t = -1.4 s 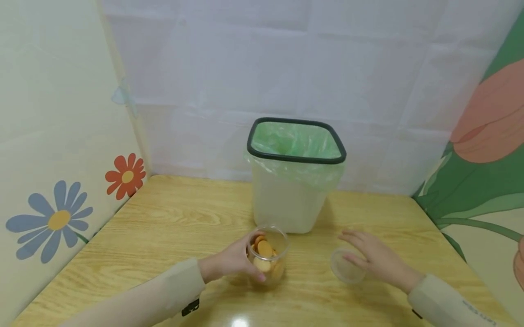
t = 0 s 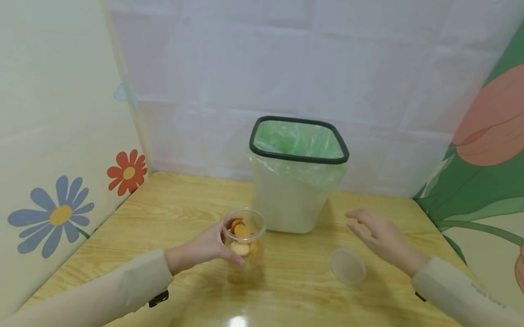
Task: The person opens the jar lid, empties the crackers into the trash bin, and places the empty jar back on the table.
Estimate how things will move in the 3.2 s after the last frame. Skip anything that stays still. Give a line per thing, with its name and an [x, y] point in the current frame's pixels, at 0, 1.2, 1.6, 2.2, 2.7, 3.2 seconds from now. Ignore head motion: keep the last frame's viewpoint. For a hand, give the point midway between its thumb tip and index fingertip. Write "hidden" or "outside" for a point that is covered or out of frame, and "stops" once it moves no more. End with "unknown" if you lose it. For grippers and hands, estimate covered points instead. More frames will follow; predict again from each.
clear plastic jar: [244, 235] [232, 220] [223, 213] [215, 204] [209, 195] [202, 182]
bunch of round orange crackers: [242, 238] [230, 224] [222, 219] [214, 209] [207, 200] [199, 187]
left hand: [235, 238] [222, 222] [213, 214] [206, 206] [199, 196] [195, 186]
right hand: [338, 220] [343, 201] [343, 192] [347, 161] [350, 152] [347, 142]

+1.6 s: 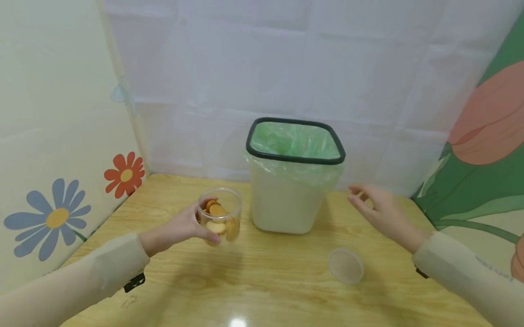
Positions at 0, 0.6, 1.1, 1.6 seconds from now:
clear plastic jar: [220, 214] [213, 206] [206, 197] [199, 183]
bunch of round orange crackers: [219, 220] [212, 210] [204, 201] [196, 189]
left hand: [210, 215] [203, 207] [196, 198] [193, 188]
right hand: [340, 192] [344, 161] [346, 153] [344, 142]

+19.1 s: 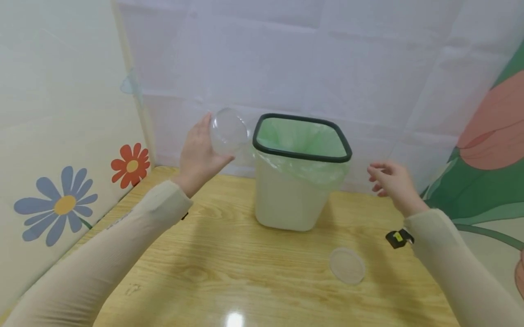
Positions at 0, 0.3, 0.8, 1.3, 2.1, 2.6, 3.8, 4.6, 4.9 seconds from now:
clear plastic jar: [230, 134] [227, 138] [223, 149] [221, 160] [217, 183] [219, 193] [226, 212] [234, 223] [235, 225]
left hand: [213, 136] [211, 141] [208, 152] [206, 163] [206, 186] [209, 196] [216, 213] [224, 225] [224, 227]
right hand: [360, 166] [361, 168] [363, 172] [363, 178] [361, 192] [360, 198] [354, 209] [358, 216] [358, 220]

